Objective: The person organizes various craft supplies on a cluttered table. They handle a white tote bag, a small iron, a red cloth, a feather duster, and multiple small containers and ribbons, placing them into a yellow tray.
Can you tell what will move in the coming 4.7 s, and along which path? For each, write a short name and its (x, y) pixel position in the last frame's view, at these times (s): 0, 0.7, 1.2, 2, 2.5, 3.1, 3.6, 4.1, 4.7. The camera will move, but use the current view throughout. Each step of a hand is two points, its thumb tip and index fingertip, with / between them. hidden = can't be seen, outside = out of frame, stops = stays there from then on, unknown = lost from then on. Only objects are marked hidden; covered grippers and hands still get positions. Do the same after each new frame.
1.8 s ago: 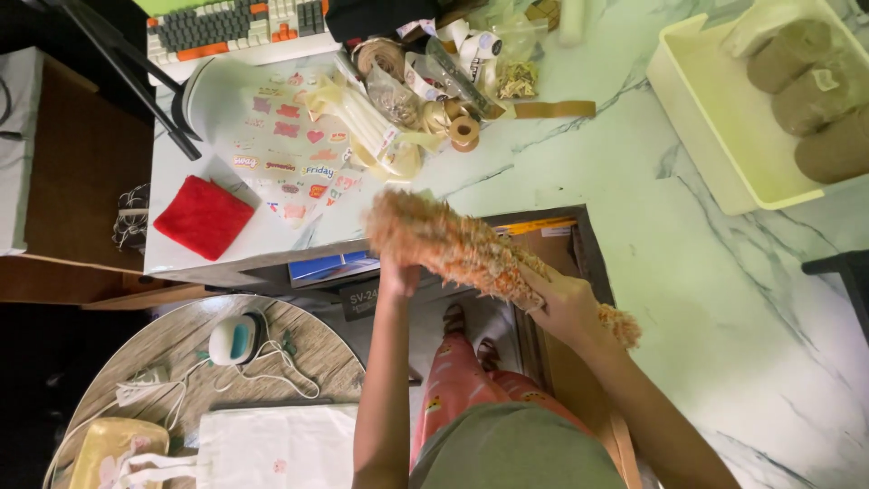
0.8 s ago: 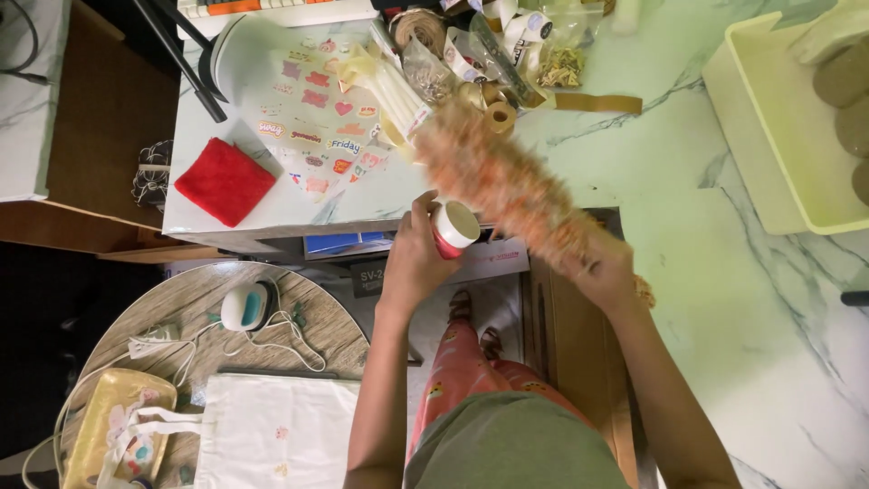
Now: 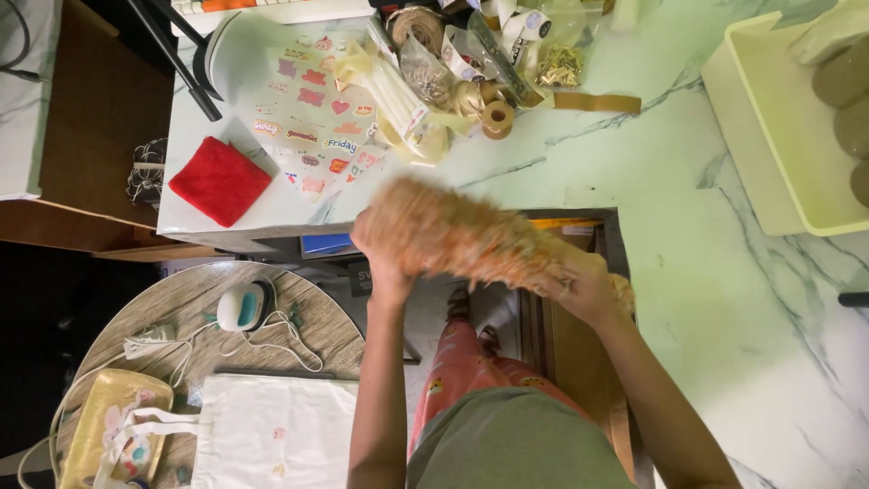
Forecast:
orange fluffy duster: (489, 247) (504, 259) (557, 241) (500, 234) (556, 158) (596, 157) stops
small red jar with white lid: hidden hidden (385, 222) (360, 220) (347, 219) (257, 238) (270, 225) (287, 209) (354, 206)
red cloth: (220, 181) (220, 181) (220, 181) (220, 181) (220, 181) (245, 161) (234, 186) (373, 163) (415, 156)
left hand: (426, 238)/(398, 217) (426, 230)/(390, 197) (411, 228)/(368, 194) (410, 232)/(377, 200) (368, 224)/(332, 197) (282, 235)/(241, 227) (270, 228)/(225, 212) (306, 218)/(252, 190) (376, 219)/(331, 177)
right hand: (542, 263)/(544, 236) (535, 277)/(541, 246) (563, 273)/(568, 244) (531, 260)/(526, 227) (518, 161)/(502, 128) (265, 157)/(269, 125) (270, 240)/(232, 223) (367, 214)/(341, 197) (393, 201)/(363, 185)

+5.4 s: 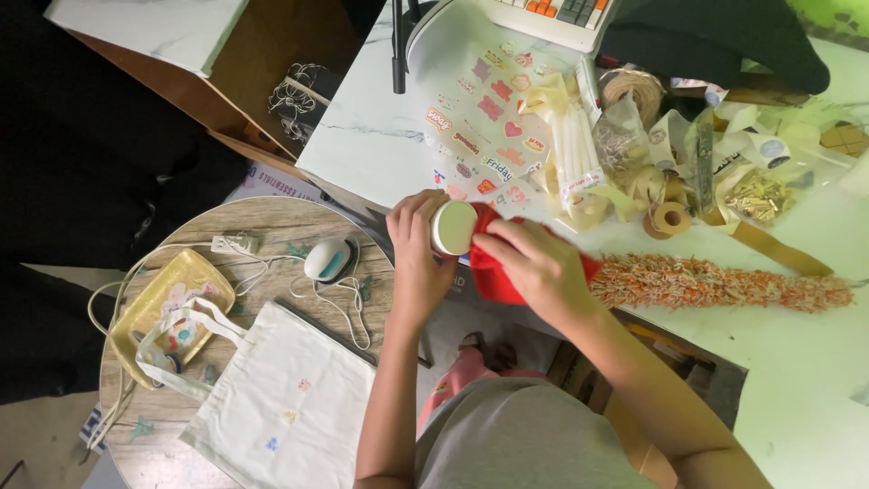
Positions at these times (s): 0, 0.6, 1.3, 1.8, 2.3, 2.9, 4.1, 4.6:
small red jar with white lid: (452, 228) (450, 237) (448, 235) (442, 245) (454, 266) (470, 276) (473, 296) (468, 263)
red cloth: (509, 261) (527, 263) (517, 289) (584, 249) (536, 269) (568, 285) (577, 245) (524, 310)
left hand: (454, 243)/(441, 196) (463, 245)/(444, 203) (466, 231)/(441, 210) (460, 266)/(440, 211) (469, 294)/(460, 233) (471, 305)/(475, 246) (468, 326)/(491, 272) (472, 278)/(476, 234)
right hand: (499, 252)/(482, 234) (497, 264)/(480, 243) (475, 276)/(463, 253) (508, 256)/(497, 231) (479, 293)/(463, 279) (496, 256)/(499, 244) (487, 279)/(483, 267) (489, 276)/(500, 255)

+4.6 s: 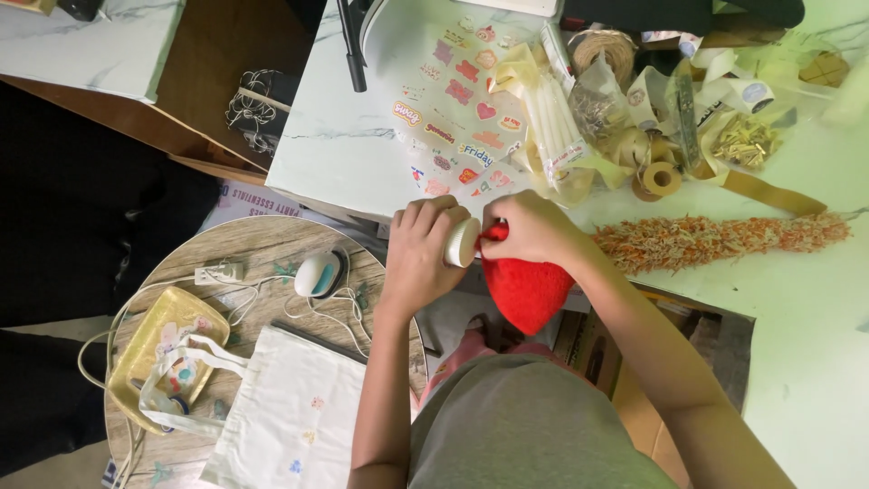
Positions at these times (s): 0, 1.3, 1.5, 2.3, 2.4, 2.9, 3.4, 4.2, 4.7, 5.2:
small red jar with white lid: (460, 242) (380, 214) (374, 214) (487, 197) (537, 204) (793, 293) outside outside outside outside
red cloth: (524, 281) (447, 213) (445, 171) (362, 141) stops
left hand: (467, 256)/(464, 210) (410, 224)/(373, 190) (401, 228)/(365, 188) (502, 217)/(485, 170) (540, 216)/(534, 179) (752, 252)/(757, 235) outside outside outside outside
right hand: (484, 251)/(492, 229) (422, 226)/(411, 225) (382, 189)/(370, 181) (496, 202)/(483, 160) (553, 194)/(552, 154) (773, 288)/(791, 252) outside outside outside outside

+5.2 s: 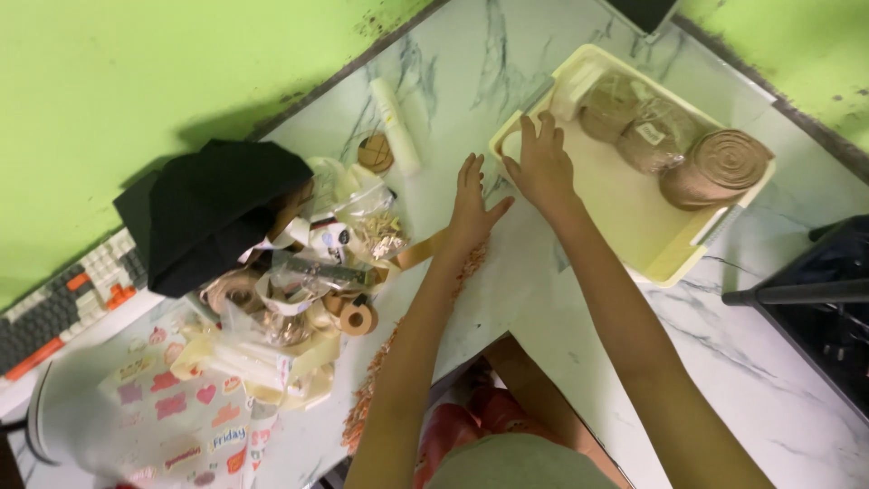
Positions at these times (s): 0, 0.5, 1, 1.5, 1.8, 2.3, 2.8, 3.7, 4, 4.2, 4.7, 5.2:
left hand: (512, 202)/(480, 154) (386, 290)/(375, 272) (311, 398)/(298, 385) outside outside outside outside outside outside outside outside outside
right hand: (502, 167)/(523, 124) (381, 290)/(373, 266) (355, 329)/(332, 301) outside outside outside outside outside outside outside stops

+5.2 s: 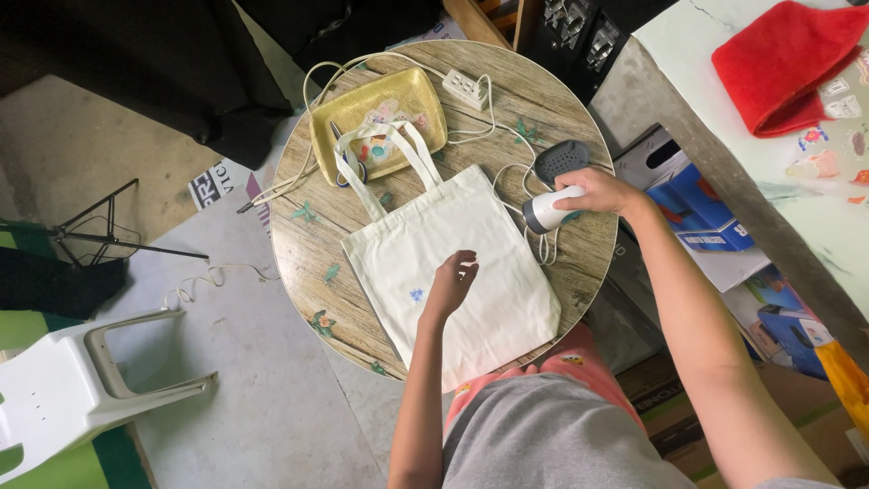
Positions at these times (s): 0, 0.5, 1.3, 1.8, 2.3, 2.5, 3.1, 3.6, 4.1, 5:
small white and teal iron: (553, 211) (550, 214) (549, 215) (548, 217) (546, 217) (551, 210) (554, 166) (554, 178) (557, 177) (589, 148)
right hand: (555, 208)/(567, 204) (554, 213)/(565, 208) (552, 213)/(564, 208) (549, 215)/(561, 208) (545, 214)/(556, 208) (546, 208)/(554, 201) (550, 141)/(558, 150) (541, 160)/(549, 165) (535, 161)/(550, 169) (619, 204)/(629, 175)

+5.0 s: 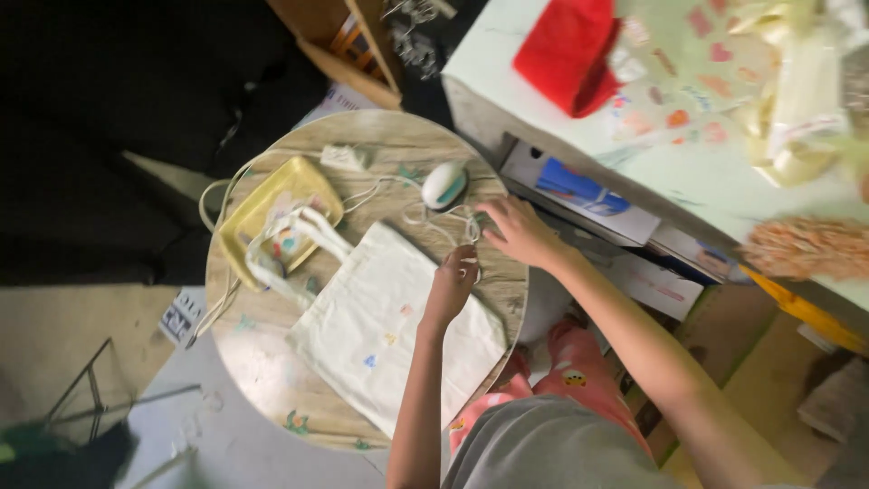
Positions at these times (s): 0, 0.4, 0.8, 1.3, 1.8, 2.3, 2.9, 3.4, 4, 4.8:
orange fluffy duster: (815, 250) (815, 250) (815, 250) (815, 250) (815, 250) (815, 250) (809, 269) outside outside outside
clear packet with dark patterned strip: hidden outside outside outside outside outside (861, 86) (865, 137) (863, 165) (852, 158)
left hand: (477, 266)/(474, 250) (590, 226)/(593, 200) (737, 203)/(751, 180) (827, 203)/(844, 186) (818, 206)/(839, 189) (819, 198)/(838, 180) (819, 100)/(823, 99) (825, 118)/(845, 104) (844, 119)/(856, 101) (837, 108)/(846, 93)
right hand: (484, 233)/(480, 209) (606, 232)/(609, 196) (772, 210)/(802, 177) (798, 216)/(828, 186) (856, 154)/outside outside (825, 296)/(825, 248) outside (867, 201)/outside (843, 205)/outside

